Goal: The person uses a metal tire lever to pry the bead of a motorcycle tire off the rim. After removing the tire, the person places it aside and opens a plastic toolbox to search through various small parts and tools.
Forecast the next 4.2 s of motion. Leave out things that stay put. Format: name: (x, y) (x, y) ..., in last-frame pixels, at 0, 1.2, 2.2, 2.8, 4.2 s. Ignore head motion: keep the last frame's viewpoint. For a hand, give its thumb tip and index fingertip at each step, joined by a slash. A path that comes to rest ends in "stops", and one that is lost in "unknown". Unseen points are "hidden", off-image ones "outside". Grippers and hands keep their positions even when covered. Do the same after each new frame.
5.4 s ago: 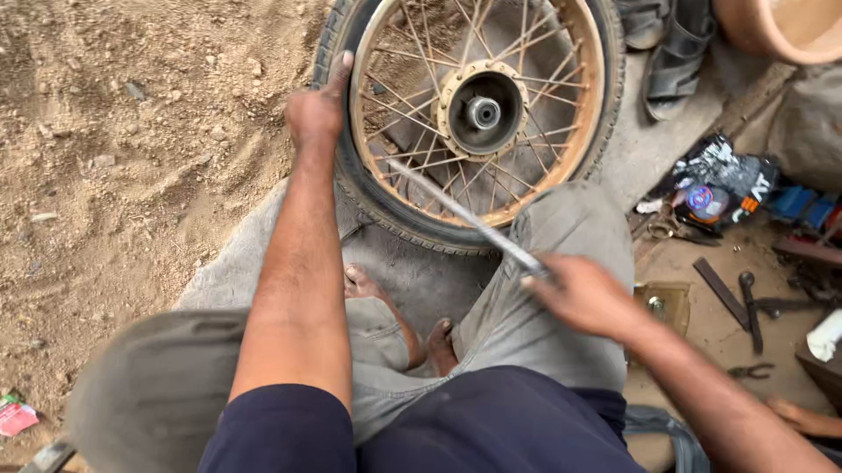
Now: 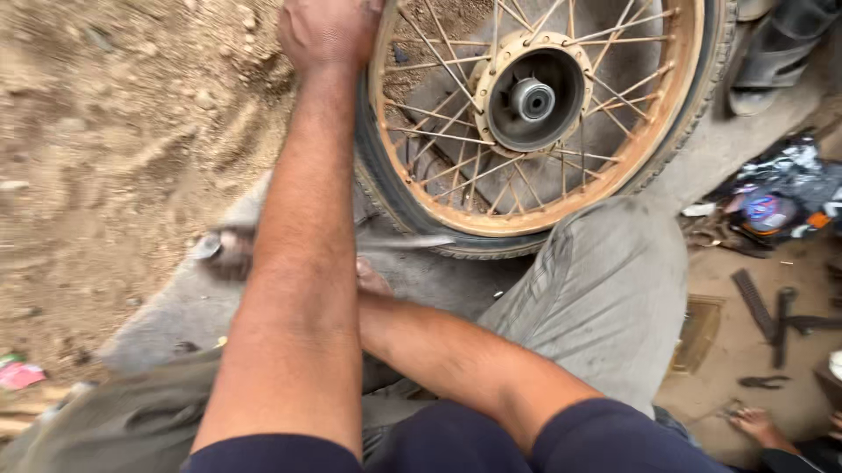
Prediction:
spoked motorcycle wheel with tire: (529, 87) (509, 106) (516, 106) (527, 94) (551, 46)
metal tire lever: (335, 243) (484, 197) (475, 195) (485, 306) outside
left hand: outside (412, 174)/(301, 193) (401, 175)/(306, 191) (402, 185)/(321, 182) (373, 86)/(354, 81)
right hand: (298, 300)/(302, 299) (526, 212)/(537, 200) (515, 209)/(521, 195) (473, 338)/(470, 330) outside/(565, 465)

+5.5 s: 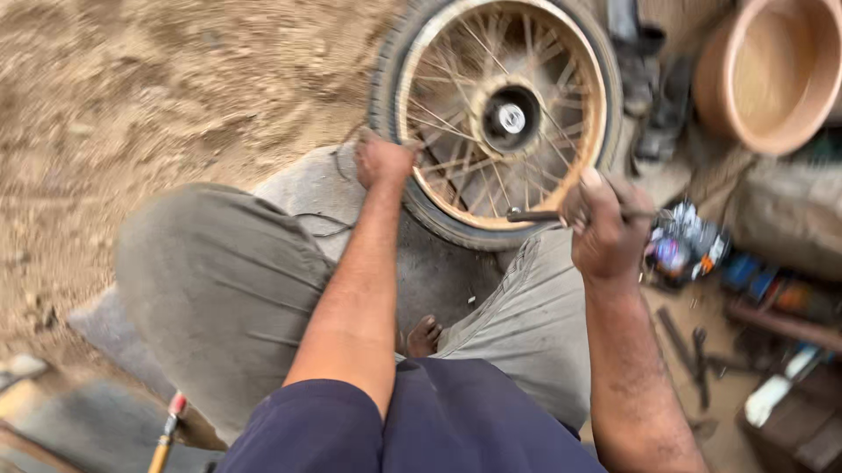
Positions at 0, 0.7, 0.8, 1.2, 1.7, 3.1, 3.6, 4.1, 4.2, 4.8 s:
spoked motorcycle wheel with tire: (501, 113) (499, 82) (500, 81) (521, 89) (529, 99) (502, 80) (529, 87) (733, 47) (832, 69) (709, 95)
metal tire lever: (585, 215) (598, 252) (602, 262) (657, 266) (675, 263) (513, 315) (534, 321) (579, 335) stops
left hand: (415, 140)/(363, 135) (386, 126)/(330, 118) (386, 126)/(332, 119) (422, 134)/(372, 123) (447, 130)/(414, 126) (419, 5)/(372, 5) outside/(404, 8) outside outside (730, 53)/outside
right hand: (594, 176)/(590, 214) (633, 203)/(625, 221) (632, 213)/(623, 231) (665, 219)/(654, 226) (693, 208)/(680, 210) (537, 296)/(538, 294) (613, 191)/(578, 181) (835, 232)/(805, 185) outside (803, 228)/(790, 207)

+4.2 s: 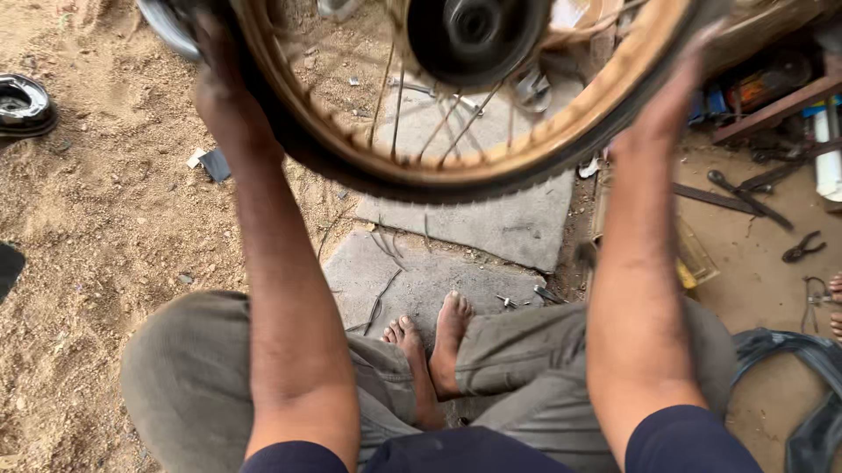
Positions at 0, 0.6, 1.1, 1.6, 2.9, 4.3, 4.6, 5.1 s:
spoked motorcycle wheel with tire: (463, 26) (436, 85) (419, 118) (470, 121) (479, 134) (462, 132) (470, 132) (472, 134)
left hand: (206, 40)/(257, 39) (335, 89)/(277, 35) (354, 0)/(324, 21) (399, 139)/(339, 42) (449, 167)/(395, 93) (419, 168)/(363, 94) (429, 168)/(373, 95) (428, 176)/(374, 107)
right hand: (702, 54)/(683, 30) (627, 86)/(615, 80) (587, 76)/(573, 73) (662, 98)/(631, 86) (404, 182)/(395, 195) (409, 178)/(391, 190) (405, 173)/(391, 188) (403, 173)/(388, 184)

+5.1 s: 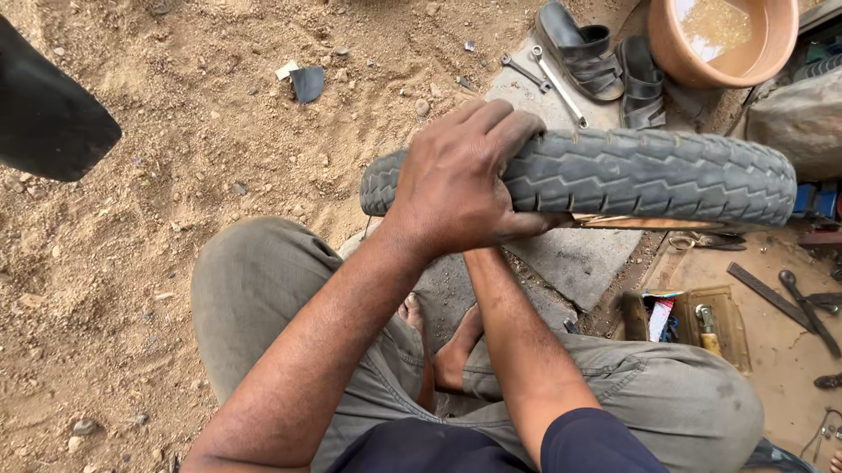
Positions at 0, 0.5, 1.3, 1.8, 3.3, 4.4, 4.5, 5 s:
spoked motorcycle wheel with tire: (576, 180) (580, 168) (562, 167) (570, 168) (579, 149) stops
left hand: (548, 220)/(533, 131) (560, 194)/(552, 98) (596, 128)/(542, 118) (591, 216)/(568, 141) (575, 192)/(558, 105) (575, 189)/(559, 93) (576, 189)/(559, 94) (574, 181)/(567, 95)
right hand: (473, 179)/(452, 182) (461, 189)/(448, 195) (450, 241)/(464, 217) (448, 226)/(459, 218) (455, 215)/(462, 225) (452, 214)/(452, 210) stops

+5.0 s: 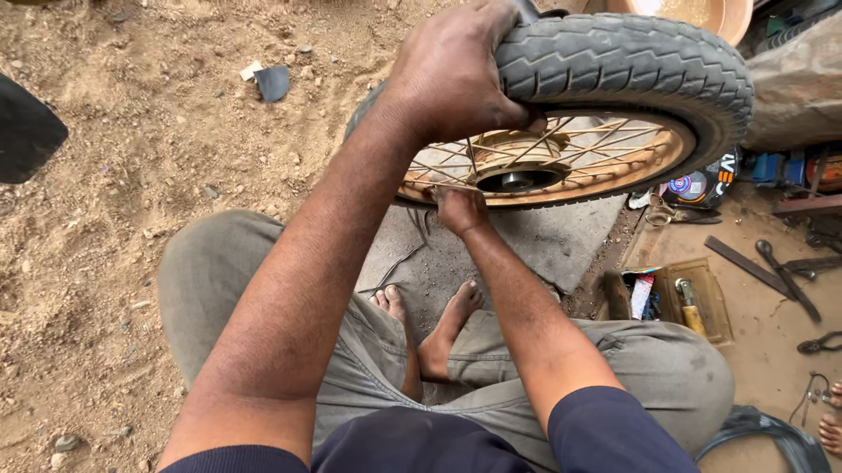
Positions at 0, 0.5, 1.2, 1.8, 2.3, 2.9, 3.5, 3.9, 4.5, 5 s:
spoked motorcycle wheel with tire: (547, 118) (569, 133) (488, 133) (436, 157) (443, 166) (458, 169) stops
small metal valve tool: hidden hidden (519, 326) (503, 311) (523, 250) (442, 228) (439, 234) (437, 238) (433, 244) (434, 244)
left hand: (530, 122)/(514, 41) (565, 116)/(531, 9) (450, 152)/(394, 154) (366, 199)/(333, 214) (356, 192)/(309, 173) (407, 199)/(401, 188) (431, 242)/(432, 252) (425, 244)/(426, 254) stops
right hand: (438, 195)/(437, 193) (449, 205)/(456, 195) (575, 232)/(554, 238) (509, 320)/(519, 315) (519, 261)/(530, 256) (441, 238)/(442, 239) (437, 249)/(435, 240) (435, 245)/(435, 243) (431, 248)/(430, 249) (428, 251)/(435, 253)

